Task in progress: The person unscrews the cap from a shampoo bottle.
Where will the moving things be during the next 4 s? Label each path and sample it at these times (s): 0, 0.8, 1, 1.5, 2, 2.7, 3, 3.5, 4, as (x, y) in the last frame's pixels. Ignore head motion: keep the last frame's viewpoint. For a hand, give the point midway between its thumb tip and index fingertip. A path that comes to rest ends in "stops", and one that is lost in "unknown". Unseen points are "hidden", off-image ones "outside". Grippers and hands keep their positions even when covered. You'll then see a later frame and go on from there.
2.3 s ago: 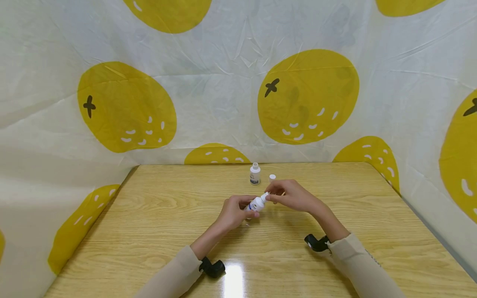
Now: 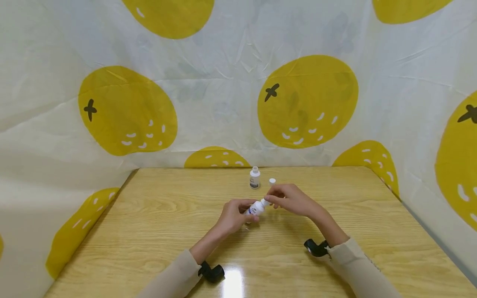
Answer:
small white shampoo bottle: (254, 209) (255, 209) (255, 209) (254, 207) (243, 196) (218, 182) (213, 178) stops
left hand: (264, 210) (264, 210) (264, 210) (262, 209) (251, 197) (224, 180) (220, 177) stops

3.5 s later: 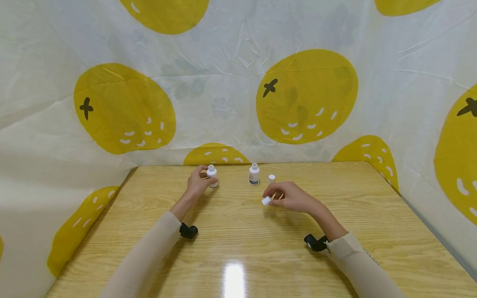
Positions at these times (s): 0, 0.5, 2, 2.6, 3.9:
white bottle cap: (266, 200) (265, 201) (236, 180) (232, 178) (230, 179)
right hand: (270, 203) (270, 202) (239, 181) stops

